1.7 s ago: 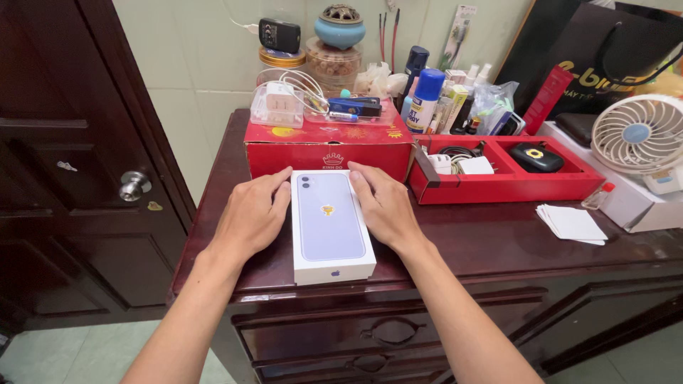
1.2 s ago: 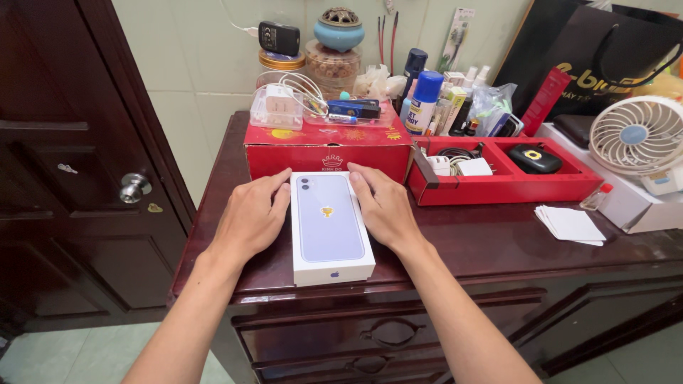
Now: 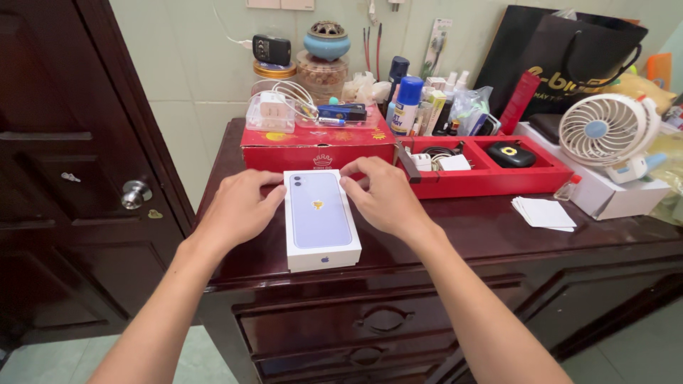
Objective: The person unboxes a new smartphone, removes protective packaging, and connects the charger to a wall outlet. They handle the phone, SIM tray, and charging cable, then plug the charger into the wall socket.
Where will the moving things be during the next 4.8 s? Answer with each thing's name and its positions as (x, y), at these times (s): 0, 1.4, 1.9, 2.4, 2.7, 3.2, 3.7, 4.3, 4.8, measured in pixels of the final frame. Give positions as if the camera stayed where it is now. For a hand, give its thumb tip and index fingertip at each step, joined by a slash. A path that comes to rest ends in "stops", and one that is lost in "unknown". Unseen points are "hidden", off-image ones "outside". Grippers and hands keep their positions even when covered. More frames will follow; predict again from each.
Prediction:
white iPhone box lid: (320, 215) (319, 217) (317, 214) (317, 209) (315, 207) (294, 185) (229, 195) (235, 222) (258, 222)
clear pink phone case: hidden hidden hidden hidden hidden (318, 224) (318, 224) (309, 209) (316, 193)
left hand: (285, 187)/(283, 176) (289, 203)/(290, 211) (289, 202)/(292, 212) (288, 190)/(290, 205) (288, 189)/(285, 205) (261, 145)/(274, 153) (217, 193)/(242, 174) (217, 220)/(218, 195) (227, 219)/(225, 209)
right hand: (344, 181)/(346, 176) (343, 192)/(335, 198) (336, 199)/(335, 208) (342, 192)/(335, 203) (341, 183)/(343, 201) (292, 136)/(290, 155) (232, 150)/(227, 152) (294, 232)/(302, 202) (282, 234)/(314, 199)

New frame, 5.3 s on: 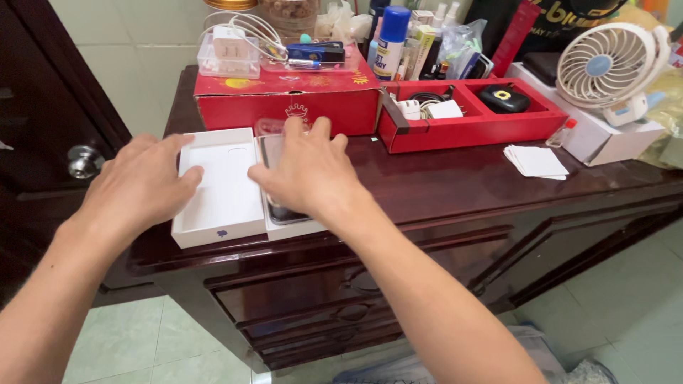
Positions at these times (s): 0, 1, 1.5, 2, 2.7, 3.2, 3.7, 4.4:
white iPhone box lid: (219, 187) (199, 176) stops
clear pink phone case: (280, 158) (191, 179) (215, 184) (210, 163) stops
smartphone: (286, 208) (286, 208) (286, 208) (286, 208) (295, 176) stops
yellow rubber band: hidden (274, 168) (274, 168) (274, 168) (299, 166) (292, 167) (297, 166) (299, 164)
left hand: (190, 176)/(179, 145) (168, 154)/(172, 135) (192, 159)/(180, 145) (304, 219)/(275, 164) (313, 217)/(268, 174) (312, 216)/(271, 165) (310, 218)/(277, 162) (313, 220)/(277, 159)
right hand: (254, 174)/(296, 129) (283, 170)/(296, 151) (259, 186)/(300, 151) (283, 189)/(290, 135) (281, 139)/(300, 130) (277, 146)/(298, 131) (283, 133)/(307, 140) (284, 131)/(307, 138)

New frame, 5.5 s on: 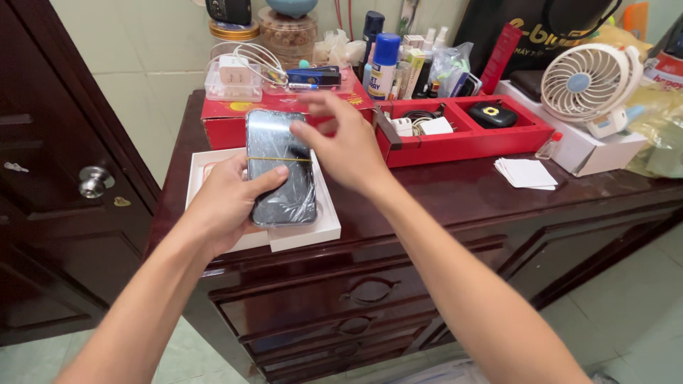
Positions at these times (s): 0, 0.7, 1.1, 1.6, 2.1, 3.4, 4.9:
smartphone: (281, 167) (280, 168) (269, 175) (272, 171) (276, 197) (269, 172) (276, 170)
yellow rubber band: (280, 159) (274, 158) (269, 167) (266, 158) (278, 125) (351, 186) hidden
clear plastic wrap: (282, 173) (280, 172) (269, 179) (272, 175) (275, 202) (270, 173) (279, 170)
left hand: (285, 168)/(289, 161) (280, 167)/(286, 160) (268, 172)/(272, 155) (272, 171)/(273, 155) (275, 192)/(282, 156) (273, 169)/(274, 155) (275, 162)/(286, 164)
right hand: (293, 134)/(296, 104) (303, 162)/(306, 154) (297, 152)/(292, 147) (288, 163)/(295, 162) (296, 110)/(298, 123) (358, 178)/(346, 171) (301, 160)/(284, 153)

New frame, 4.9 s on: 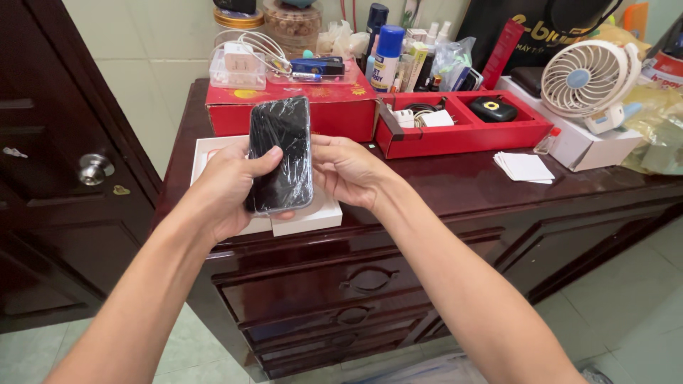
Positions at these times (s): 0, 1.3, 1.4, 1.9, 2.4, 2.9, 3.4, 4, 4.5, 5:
smartphone: (280, 156) (277, 160) (279, 157) (273, 154) (271, 158) (269, 161) (270, 161) (262, 151) (265, 157) (271, 155)
clear plastic wrap: (283, 156) (280, 160) (281, 157) (276, 154) (276, 158) (274, 161) (271, 163) (262, 151) (268, 159) (275, 157)
left hand: (279, 148)/(290, 151) (277, 147)/(288, 148) (278, 144)/(287, 146) (273, 133)/(283, 136) (273, 141)/(283, 146) (272, 144)/(277, 147) (279, 149)/(269, 140) (271, 132)/(255, 128) (264, 136)/(275, 134) (262, 135)/(275, 131)
right hand: (303, 148)/(287, 141) (313, 121)/(304, 131) (312, 120)/(304, 132) (319, 116)/(312, 131) (314, 104)/(302, 110) (325, 101)/(320, 109) (287, 138)/(292, 133) (277, 139)/(287, 125) (295, 130)/(299, 134) (301, 142)/(302, 145)

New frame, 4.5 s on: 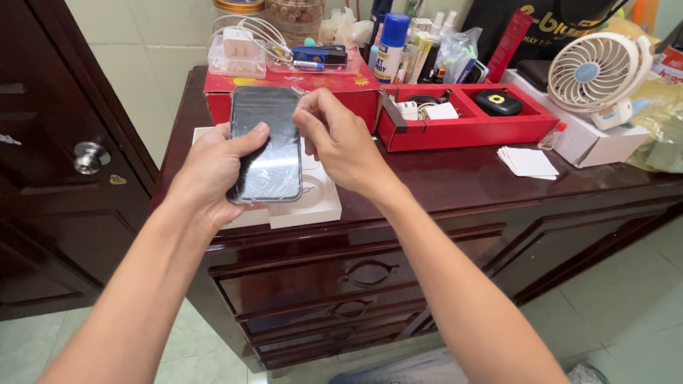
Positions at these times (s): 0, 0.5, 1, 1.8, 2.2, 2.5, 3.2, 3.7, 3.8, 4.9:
smartphone: (266, 145) (272, 144) (263, 142) (274, 150) (273, 152) (269, 151) (255, 142) (257, 136) (261, 127) (265, 138)
clear plastic wrap: (269, 147) (276, 145) (268, 145) (278, 150) (278, 152) (274, 154) (260, 157) (246, 140) (224, 139) (219, 180)
left hand: (266, 123)/(276, 122) (264, 123)/(276, 119) (256, 120)/(274, 117) (236, 108)/(286, 114) (230, 113)/(282, 115) (225, 113)/(277, 117) (204, 107)/(270, 116) (212, 100)/(271, 125) (213, 112)/(277, 133) (242, 138)/(269, 119)
right hand: (297, 118)/(301, 122) (303, 130)/(304, 134) (296, 163)/(300, 141) (324, 174)/(319, 174) (320, 152)/(315, 159) (311, 159)/(304, 153) (308, 188)/(309, 185) (269, 160)/(267, 155) (233, 174)/(228, 165) (243, 166)/(281, 143)

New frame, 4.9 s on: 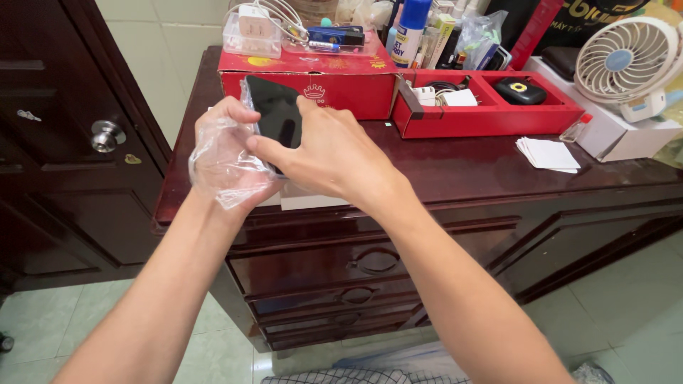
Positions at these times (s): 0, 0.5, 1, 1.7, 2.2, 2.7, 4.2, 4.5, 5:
smartphone: (275, 117) (293, 114) (294, 111) (304, 100) (269, 118) (283, 110) (267, 132) (267, 133) (274, 131)
clear plastic wrap: (227, 160) (258, 159) (264, 143) (271, 152) (302, 183) (301, 182) (368, 150) (368, 150) (362, 153)
left hand: (251, 116)/(280, 97) (267, 91)/(284, 109) (261, 102)/(284, 111) (251, 76)/(290, 102) (250, 77)/(289, 87) (254, 74)/(293, 76) (268, 107)/(277, 111) (272, 111)/(278, 106) (278, 116)/(280, 109)
right hand: (252, 145)/(291, 124) (277, 132)/(291, 117) (272, 110)/(286, 96) (296, 94)/(284, 98) (308, 106)/(303, 82) (296, 160)/(298, 106) (377, 139)/(375, 128) (378, 138)/(371, 132) (380, 156)/(363, 147)

